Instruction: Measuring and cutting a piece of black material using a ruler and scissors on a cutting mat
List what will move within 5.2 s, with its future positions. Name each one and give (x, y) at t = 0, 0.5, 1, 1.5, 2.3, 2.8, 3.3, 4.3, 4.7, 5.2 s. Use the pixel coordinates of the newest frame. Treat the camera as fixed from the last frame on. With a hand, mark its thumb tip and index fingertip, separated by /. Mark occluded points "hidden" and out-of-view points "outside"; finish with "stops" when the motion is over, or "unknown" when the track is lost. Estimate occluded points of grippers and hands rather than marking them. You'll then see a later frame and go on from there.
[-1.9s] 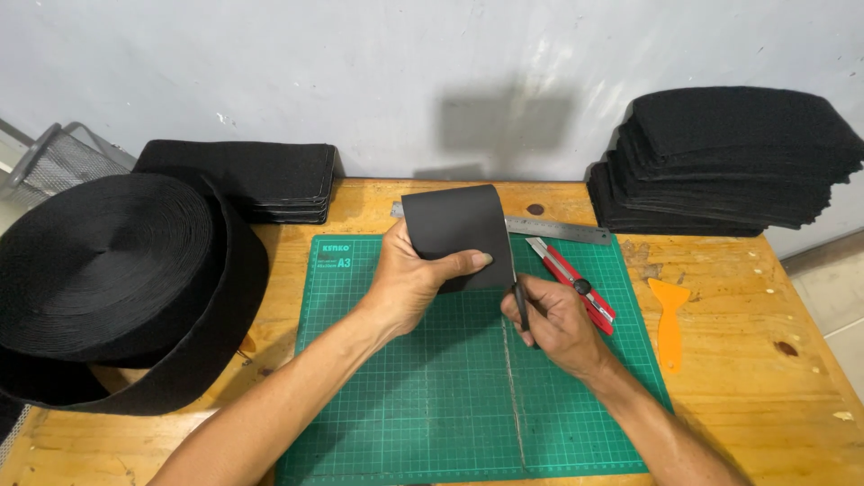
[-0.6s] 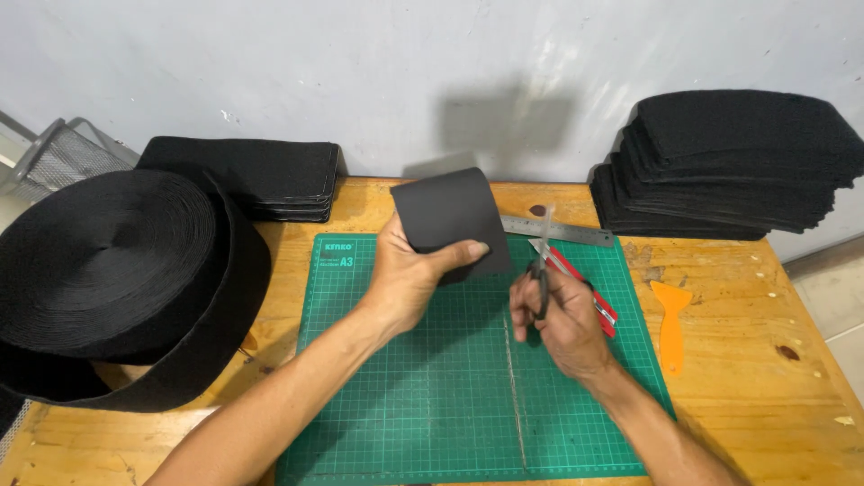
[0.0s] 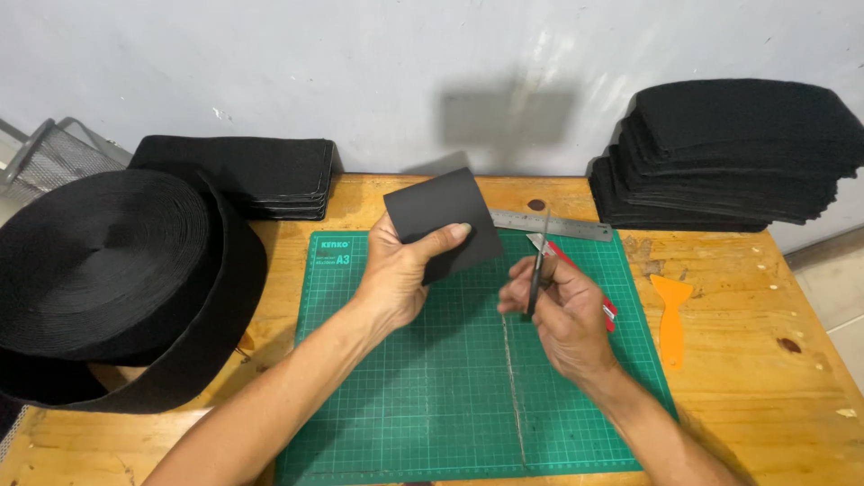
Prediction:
black rectangular piece of material: (443, 219) (459, 229) (435, 212) (448, 219) (454, 223) (461, 228) (461, 229) (450, 221) (448, 222) (446, 236)
black-handled scissors: (539, 265) (544, 264) (514, 279) (516, 286) (520, 288) (521, 286) (521, 284) (518, 289) (525, 277) (525, 280)
left hand: (465, 227)/(443, 198) (477, 235)/(456, 206) (453, 213)/(430, 186) (462, 222)/(441, 195) (469, 228)/(448, 199) (474, 233)/(456, 206) (476, 234)/(457, 205) (465, 225)/(445, 200) stops
right hand: (512, 284)/(521, 283) (515, 287)/(526, 281) (506, 301)/(507, 312) (503, 299)/(509, 318) (501, 303)/(507, 316) (504, 305)/(510, 315) (510, 297)/(510, 314) (502, 305)/(508, 323) (512, 295)/(505, 308) (499, 306)/(522, 289)

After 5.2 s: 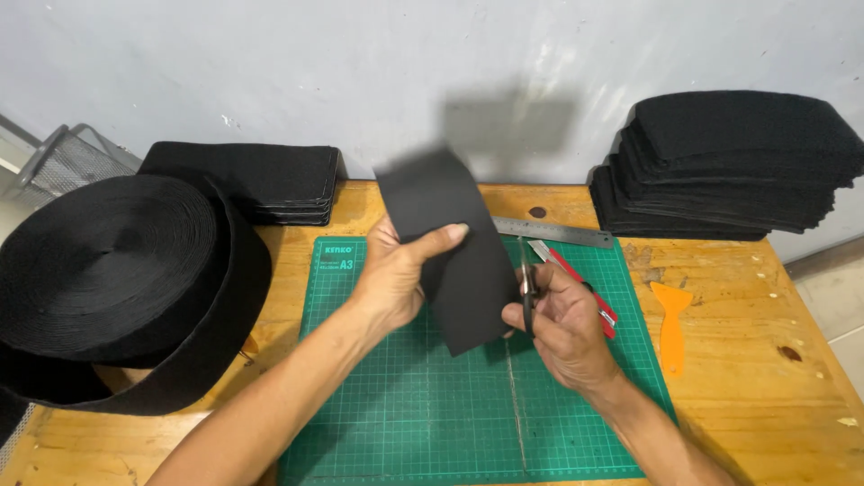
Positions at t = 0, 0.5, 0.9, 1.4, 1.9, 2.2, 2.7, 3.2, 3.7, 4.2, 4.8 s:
black rectangular piece of material: (448, 240) (438, 233) (445, 238) (451, 246) (453, 249) (453, 248) (460, 258) (465, 266) (460, 260) (439, 236) (444, 241)
black-handled scissors: (527, 285) (514, 292) (514, 292) (513, 294) (515, 292) (513, 293) (515, 291) (517, 289) (515, 291) (509, 300) (510, 297)
left hand: (465, 232)/(443, 207) (452, 217)/(434, 197) (462, 227)/(444, 203) (471, 235)/(454, 211) (469, 236)/(453, 215) (473, 239)/(457, 215) (479, 248)/(465, 225) (484, 256)/(472, 231) (480, 253)/(467, 228) (457, 224)/(438, 201) (461, 231)/(443, 208)
right hand: (501, 310)/(523, 293) (501, 318)/(499, 315) (505, 312)/(506, 324) stops

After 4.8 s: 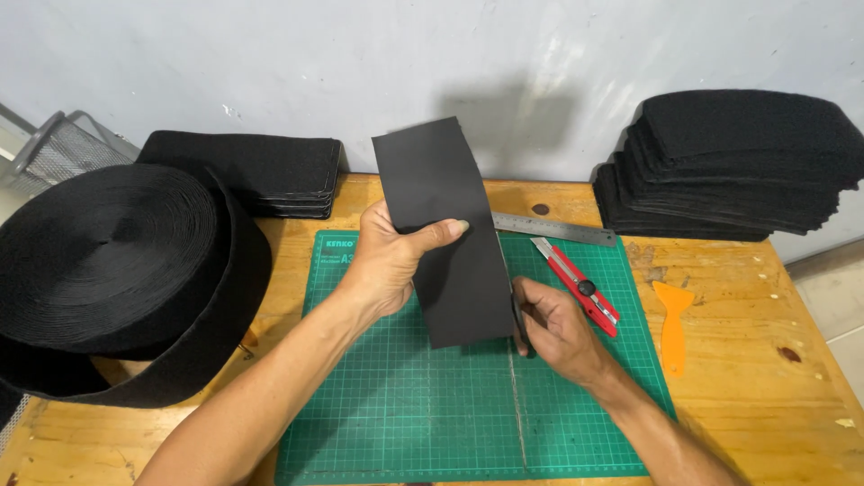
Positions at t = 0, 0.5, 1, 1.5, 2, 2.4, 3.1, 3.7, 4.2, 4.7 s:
black rectangular piece of material: (448, 236) (456, 245) (461, 256) (459, 249) (447, 260) (453, 264) (458, 273) (464, 280) stops
black-handled scissors: (513, 294) (516, 293) (518, 289) (528, 280) (512, 293) (514, 288) (514, 292) (514, 289) (517, 286) (520, 284)
left hand: (465, 227)/(448, 204) (473, 233)/(457, 209) (476, 240)/(460, 215) (480, 239)/(462, 216) (462, 223)/(444, 202) (470, 227)/(455, 210) (481, 242)/(464, 222) (486, 244)/(469, 228) (489, 252)/(474, 232) (491, 252)/(476, 232)
right hand: (507, 310)/(507, 322) (507, 305)/(507, 320) (506, 303)/(511, 320) (512, 299)/(505, 305) (480, 324)/(500, 313) (488, 307)/(489, 316) (500, 312)/(508, 329) (500, 306)/(506, 325) (502, 304)/(507, 322) (506, 300)/(512, 320)

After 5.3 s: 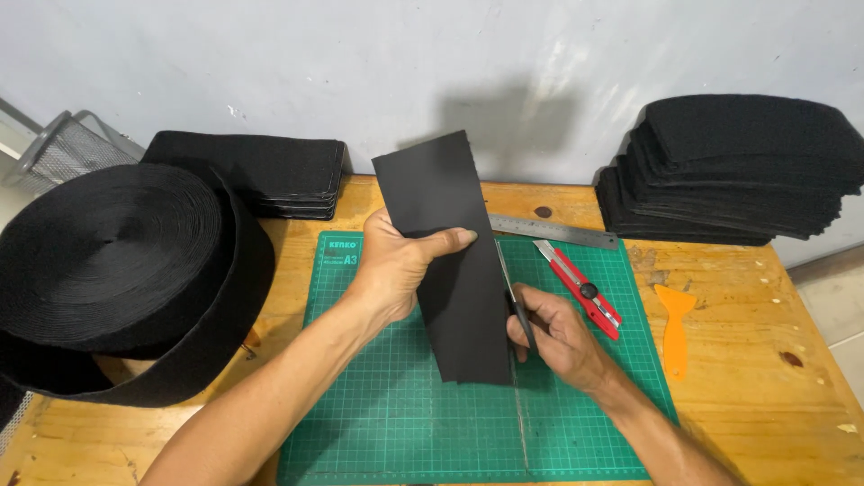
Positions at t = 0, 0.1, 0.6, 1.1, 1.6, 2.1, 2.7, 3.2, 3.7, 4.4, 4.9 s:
black rectangular piece of material: (450, 259) (450, 260) (452, 262) (455, 265) (476, 291) (469, 310) (473, 313) (477, 321) (479, 325) (481, 330) (482, 341)
black-handled scissors: (513, 297) (513, 299) (513, 299) (514, 298) (526, 285) (537, 273) (518, 296) (519, 292) stops
left hand: (473, 237)/(452, 214) (472, 237)/(453, 215) (474, 235)/(452, 212) (477, 238)/(457, 216) (497, 262)/(478, 243) (478, 236)/(463, 219) (484, 239)/(468, 223) (488, 246)/(473, 232) (491, 248)/(478, 236) (494, 253)/(481, 241) (498, 256)/(486, 243)
right hand: (500, 320)/(508, 336) (499, 322)/(509, 337) (500, 323)/(508, 336) (503, 313)/(507, 334) (498, 308)/(519, 309) (526, 285)/(518, 300) (497, 308)/(501, 327) (502, 306)/(506, 325) stops

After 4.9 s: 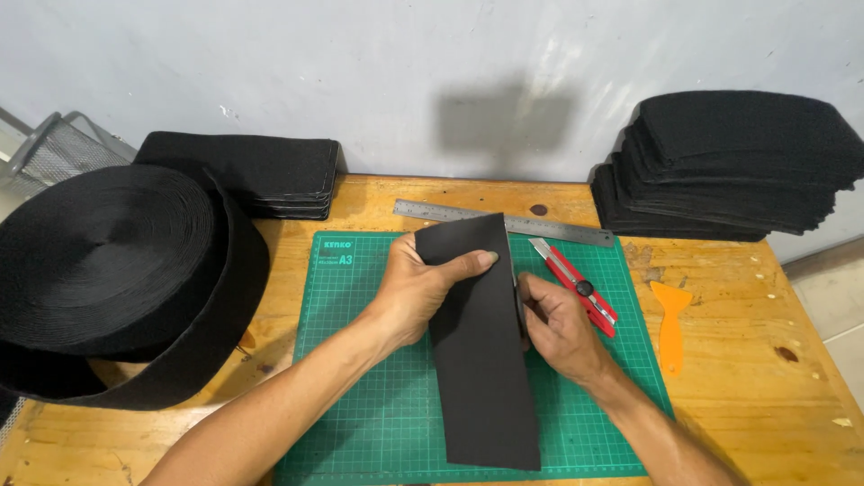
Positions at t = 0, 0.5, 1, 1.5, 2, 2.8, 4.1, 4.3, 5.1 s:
black rectangular piece of material: (479, 340) (482, 347) (481, 351) (477, 348) (467, 313) (472, 322) (476, 332) (477, 336) (477, 350)
left hand: (494, 255)/(482, 242) (498, 263)/(486, 250) (499, 264)/(487, 254) (497, 264)/(485, 252) (476, 243)/(459, 225) (482, 246)/(465, 229) (486, 253)/(475, 242) (492, 257)/(480, 244) (494, 265)/(482, 253)

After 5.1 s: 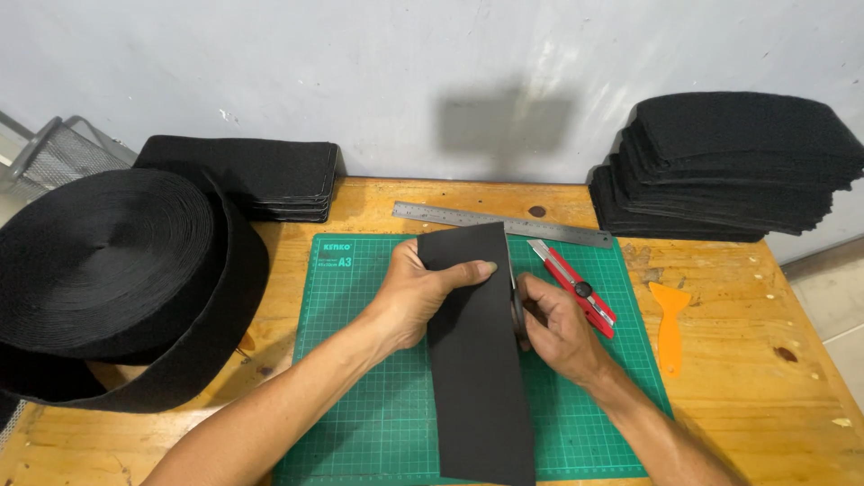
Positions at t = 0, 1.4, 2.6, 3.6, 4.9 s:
black rectangular piece of material: (475, 351) (436, 325) (370, 245) (366, 224) (354, 236)
black-handled scissors: (514, 288) (551, 253) (523, 281) (503, 293) (499, 294)
left hand: (492, 266)/(480, 254) (461, 253)/(475, 272) (477, 252)/(473, 251) (491, 253)/(467, 243) (487, 240)/(472, 240)
right hand: (501, 303)/(508, 321) (535, 277)/(554, 257) (512, 296)/(505, 316) (493, 316)/(497, 333) (486, 310)/(492, 333)

